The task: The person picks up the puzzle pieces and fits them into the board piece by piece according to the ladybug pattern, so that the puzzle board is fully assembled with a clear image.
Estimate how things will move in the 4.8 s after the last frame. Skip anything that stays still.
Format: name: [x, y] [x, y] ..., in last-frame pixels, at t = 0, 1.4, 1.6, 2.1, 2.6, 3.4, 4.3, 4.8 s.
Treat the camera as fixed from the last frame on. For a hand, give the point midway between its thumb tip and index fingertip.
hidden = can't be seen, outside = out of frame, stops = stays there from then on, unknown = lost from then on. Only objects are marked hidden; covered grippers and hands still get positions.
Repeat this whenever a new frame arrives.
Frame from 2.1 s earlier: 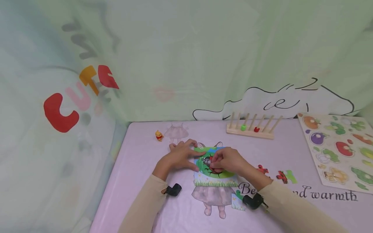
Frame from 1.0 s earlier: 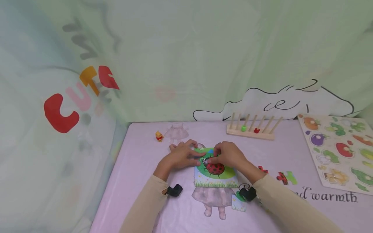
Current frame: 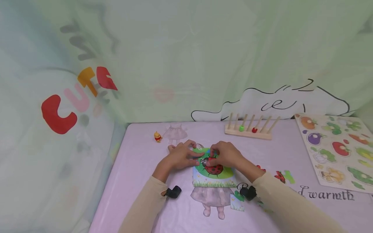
right hand: [219, 161] [213, 159] [213, 159] [215, 160] [215, 160] [225, 163] [266, 172] [265, 174]

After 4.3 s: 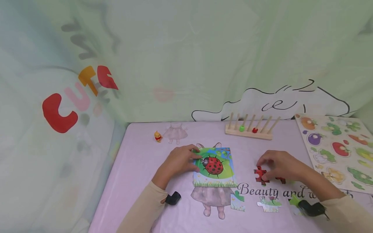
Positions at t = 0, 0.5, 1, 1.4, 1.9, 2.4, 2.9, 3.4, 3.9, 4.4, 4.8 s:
red spotted puzzle piece: [261, 175] [262, 174] [261, 171] [243, 167] [223, 166] [217, 163] [214, 163] stops
right hand: [266, 172] [266, 174] [265, 171] [248, 162] [232, 159] [227, 161] [224, 162] [224, 161] [225, 162] stops

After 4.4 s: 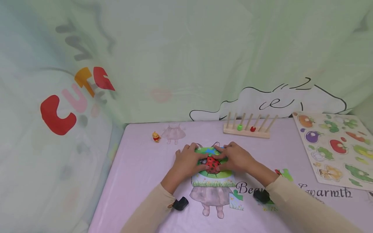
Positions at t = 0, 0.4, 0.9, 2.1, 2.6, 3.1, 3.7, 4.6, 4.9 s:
red and green puzzle piece: [283, 174] [283, 174] [283, 174] [283, 174] [283, 174] [283, 175] [280, 170] [242, 167] [234, 166]
right hand: [223, 163] [223, 164] [222, 165] [268, 160] [286, 172] [285, 176] [284, 172] [250, 164] [243, 162]

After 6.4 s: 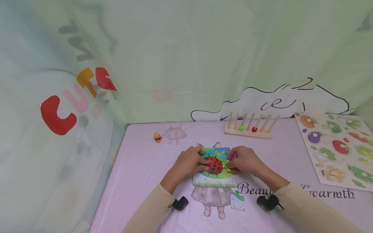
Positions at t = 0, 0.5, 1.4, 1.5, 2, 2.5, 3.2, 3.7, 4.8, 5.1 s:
left hand: [218, 165] [218, 165] [229, 159] [229, 160] [229, 160] [229, 160] [221, 160] [208, 167] [210, 171] [211, 169]
right hand: [235, 164] [235, 158] [234, 158] [234, 158] [234, 157] [234, 159] [234, 158] [233, 158] [246, 177] [248, 189]

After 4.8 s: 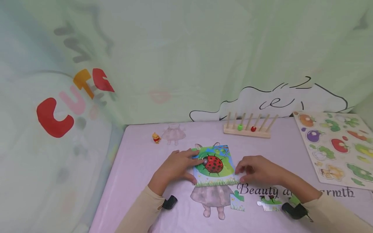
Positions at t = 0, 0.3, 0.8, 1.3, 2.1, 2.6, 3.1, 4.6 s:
pale blue corner puzzle piece: [237, 201] [237, 201] [237, 201] [238, 200] [234, 196] [227, 183] [217, 171] [207, 173]
right hand: [245, 177] [248, 189] [245, 196] [246, 197] [245, 193] [233, 179] [223, 165] [218, 165]

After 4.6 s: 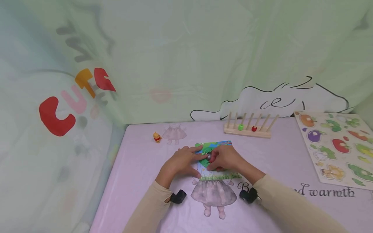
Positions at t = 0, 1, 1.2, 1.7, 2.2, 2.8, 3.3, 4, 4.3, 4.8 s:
right hand: [219, 165] [222, 163] [221, 162] [220, 160] [217, 158] [217, 159] [217, 156] [242, 158] [258, 170] [268, 186]

